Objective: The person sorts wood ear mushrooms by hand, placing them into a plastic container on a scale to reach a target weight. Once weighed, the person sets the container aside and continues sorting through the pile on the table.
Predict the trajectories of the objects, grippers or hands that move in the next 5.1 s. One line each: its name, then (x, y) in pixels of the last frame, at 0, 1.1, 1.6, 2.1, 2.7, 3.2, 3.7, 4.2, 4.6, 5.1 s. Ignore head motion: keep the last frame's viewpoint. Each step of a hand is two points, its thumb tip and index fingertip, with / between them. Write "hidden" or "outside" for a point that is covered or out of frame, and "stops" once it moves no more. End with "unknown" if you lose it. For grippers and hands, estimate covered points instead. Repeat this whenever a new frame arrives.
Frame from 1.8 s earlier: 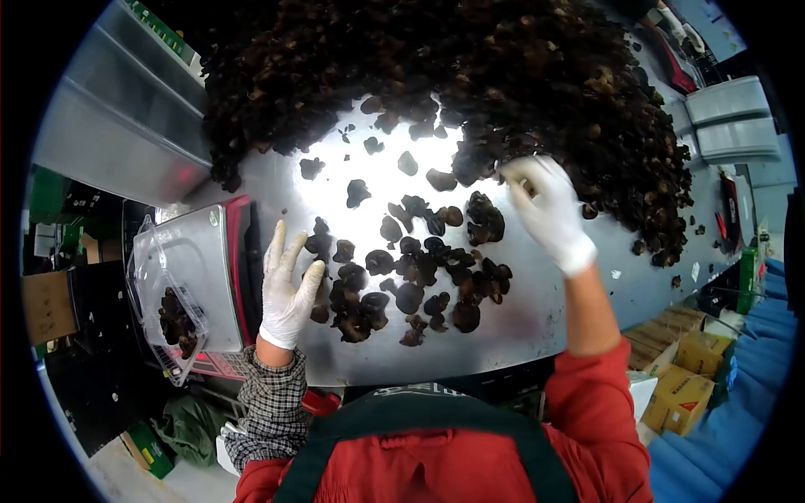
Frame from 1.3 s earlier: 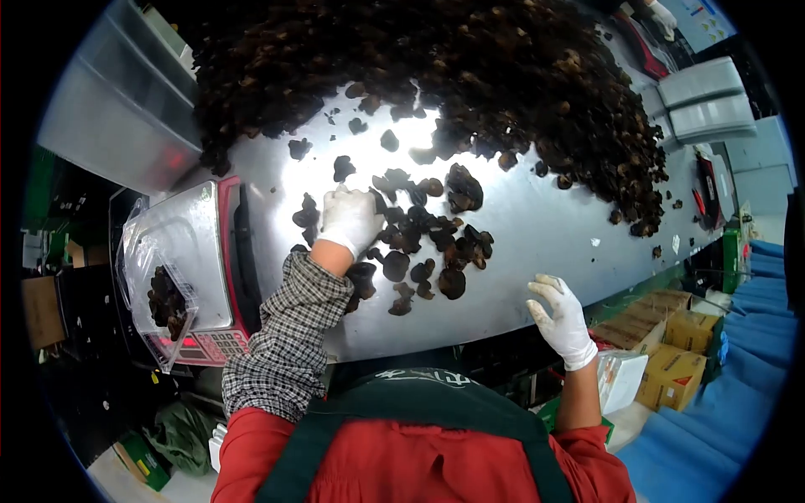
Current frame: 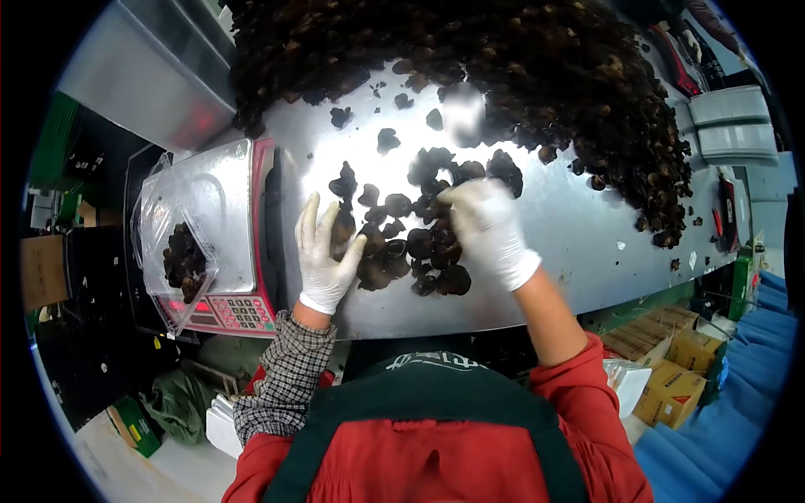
large handful of wood ear mushrooms: (409, 233) (421, 218) (439, 215) (422, 218) (422, 229) (427, 237) (439, 185) (149, 274) (160, 271) (147, 286)
left hand: (359, 240)/(332, 204) (356, 192)/(344, 168) (417, 170)/(396, 133) (388, 230)/(372, 191) (368, 304)/(320, 239) (404, 307)/(407, 221) (432, 196)/(432, 163) (154, 283)/(132, 242) (180, 290)/(139, 256) (118, 298)/(110, 274)
right hand: (460, 212)/(446, 199) (421, 273)/(418, 258) (566, 289)/(567, 262) (484, 223)/(465, 188) (525, 252)/(546, 205) (453, 304)/(455, 222) (449, 214)/(440, 169) (169, 285)/(136, 245) (167, 254)/(160, 239) (347, 203)/(364, 151)

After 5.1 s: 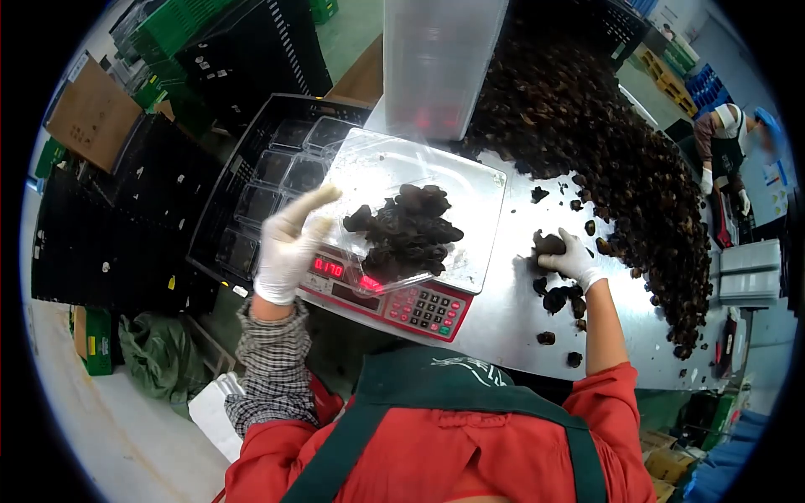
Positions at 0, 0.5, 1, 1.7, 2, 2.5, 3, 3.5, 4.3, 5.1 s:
clear plastic clamshell container: (396, 211) (381, 215) (384, 213) (384, 213) (384, 213) (384, 213) (384, 213) (398, 209) (395, 229) (287, 213)
left hand: (334, 218)/(328, 185) (340, 218)/(332, 194) (296, 216)/(295, 209) (317, 253)/(312, 243) (304, 254)/(300, 244) (308, 230)/(305, 221) (282, 205)/(279, 199) (340, 260)/(344, 250) (360, 282)/(353, 266) (272, 224)/(275, 227)
right hand: (544, 260)/(559, 229) (432, 203)/(431, 190) (458, 256)/(456, 250) (403, 192)/(401, 184) (398, 198)/(397, 196) (405, 182)/(398, 176) (615, 369)/(618, 369) (456, 123)/(446, 143) (465, 259)/(468, 250) (578, 252)/(579, 243)

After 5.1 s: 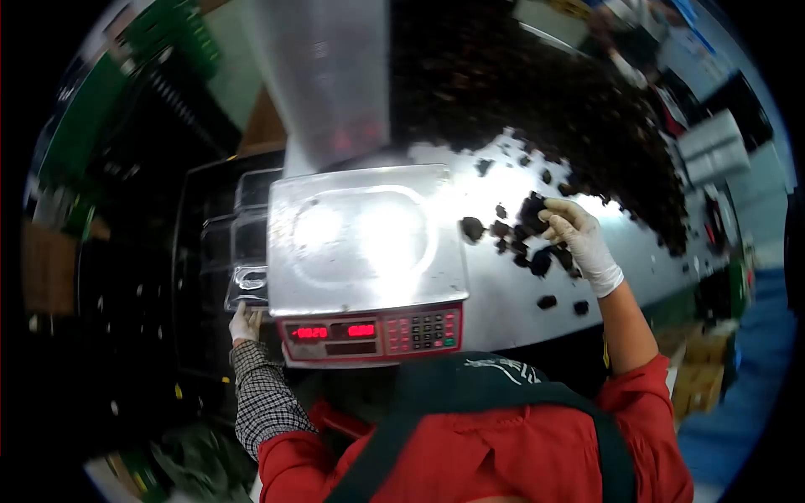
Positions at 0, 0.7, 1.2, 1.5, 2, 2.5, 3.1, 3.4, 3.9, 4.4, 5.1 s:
clear plastic clamshell container: hidden hidden hidden (307, 220) (384, 255) stops
handful of wood ear mushrooms: (531, 236) (531, 236) (531, 236) (531, 236) (531, 236) (547, 233) (552, 253) (557, 265) (562, 265) (564, 267) (341, 260)
left hand: (241, 302)/(244, 303) outside unknown
right hand: (549, 217)/(545, 206) (593, 325)/(590, 321) (594, 302)/(595, 299) (576, 280)/(577, 282) (602, 316)/(607, 296) (570, 215)/(567, 192) (568, 225)/(565, 205) (571, 235)/(570, 230) (587, 291)/(572, 252) (574, 262)/(570, 248) (366, 249)/(350, 225)

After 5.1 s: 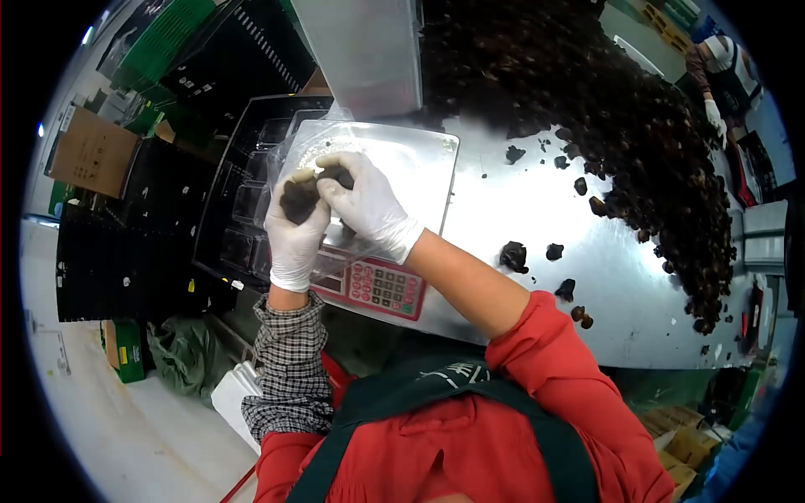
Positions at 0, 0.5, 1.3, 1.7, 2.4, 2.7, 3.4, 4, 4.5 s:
handful of wood ear mushrooms: (312, 192) (354, 220) stops
few wood ear mushroom pieces: hidden (565, 247) (603, 205) (639, 213) (622, 202) (421, 178) hidden hidden hidden
few wood ear mushroom pieces: (513, 257) (513, 257) (561, 244) (566, 233) (576, 208) (321, 220) hidden hidden hidden
left hand: (328, 200)/(312, 170) (396, 235)/(403, 182) (561, 251)/(562, 240) (585, 187)/(583, 181) (576, 198)/(576, 196) (339, 198)/(339, 193) (193, 234)/(227, 212) (273, 249)/(267, 237) (262, 256)/(261, 242)
right hand: (324, 186)/(323, 164) (550, 241)/(564, 211) (605, 211)/(609, 200) (634, 212)/(640, 203) (613, 199)/(613, 190) (414, 190)/(408, 163) (435, 147)/(432, 134) (410, 190)/(407, 180) (516, 158)/(517, 146)

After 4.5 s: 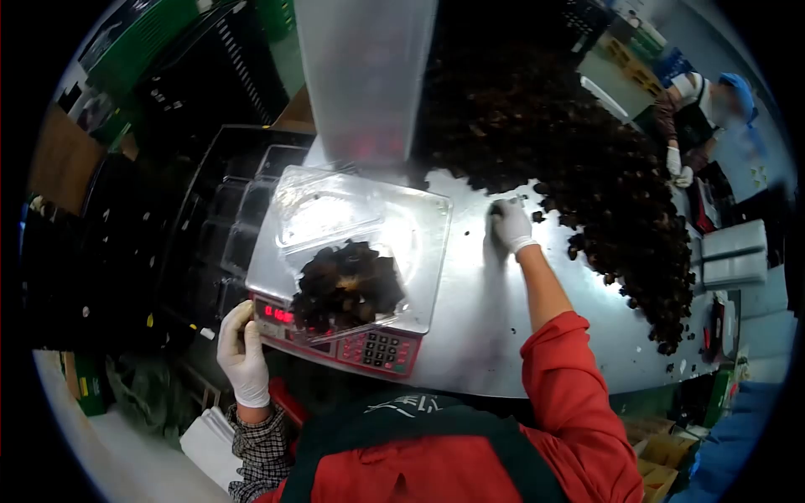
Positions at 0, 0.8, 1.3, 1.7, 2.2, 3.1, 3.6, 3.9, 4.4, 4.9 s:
clear plastic clamshell container: (337, 258) (333, 250) (353, 280) (295, 259) (184, 285) hidden hidden hidden hidden hidden
clear plastic clamshell container: hidden hidden hidden hidden hidden hidden hidden (262, 113) (308, 260) (308, 260)
handful of wood ear mushrooms: (346, 287) (346, 287) (356, 278) (294, 262) (188, 285) hidden hidden hidden hidden hidden
left hand: (253, 322)/(251, 307) (253, 326)/(286, 307) (307, 335)/(309, 329) (254, 330)/(245, 324) (153, 305)/(154, 309) outside outside (284, 205)/(282, 186) (514, 354)/(521, 307) (533, 253)/(529, 219)
right hand: (497, 214)/(497, 202) (410, 127)/(373, 144) (416, 302)/(417, 299) (361, 289)/(367, 278) (361, 223)/(381, 172) (520, 377)/(521, 369) (527, 380)/(540, 369) (453, 330)/(474, 297) (585, 388)/(608, 382) (578, 355)/(599, 342)

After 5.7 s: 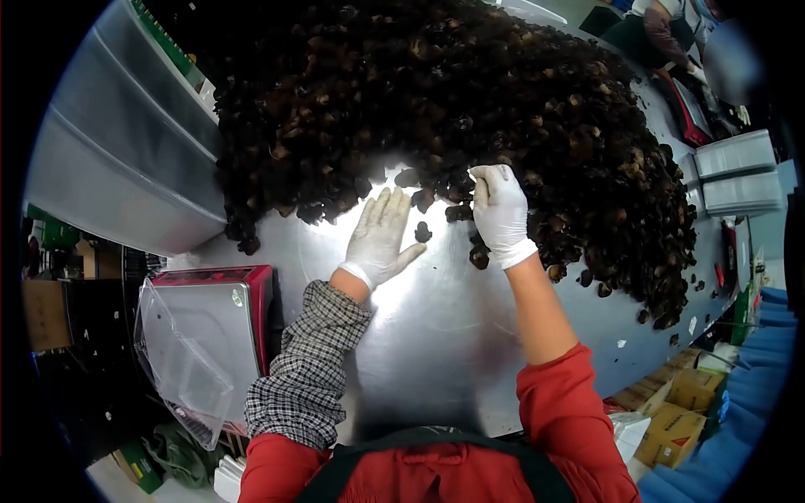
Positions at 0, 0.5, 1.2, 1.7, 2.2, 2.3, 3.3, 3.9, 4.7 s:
left hand: (422, 243)/(404, 194) (435, 287)/(414, 234) (423, 279)/(403, 231) (375, 311)/(335, 267) (394, 370)/(370, 313) (338, 376)/(316, 317) (456, 312)/(452, 270) (404, 305)/(394, 276) (409, 311)/(394, 282)
right hand: (483, 179)/(476, 172) (469, 180)/(462, 162) (449, 224)/(436, 209) (483, 292)/(466, 268) (471, 353)/(473, 323) (377, 362)/(382, 321) (440, 357)/(471, 324) (462, 356)/(493, 322) (622, 395)/(634, 396)

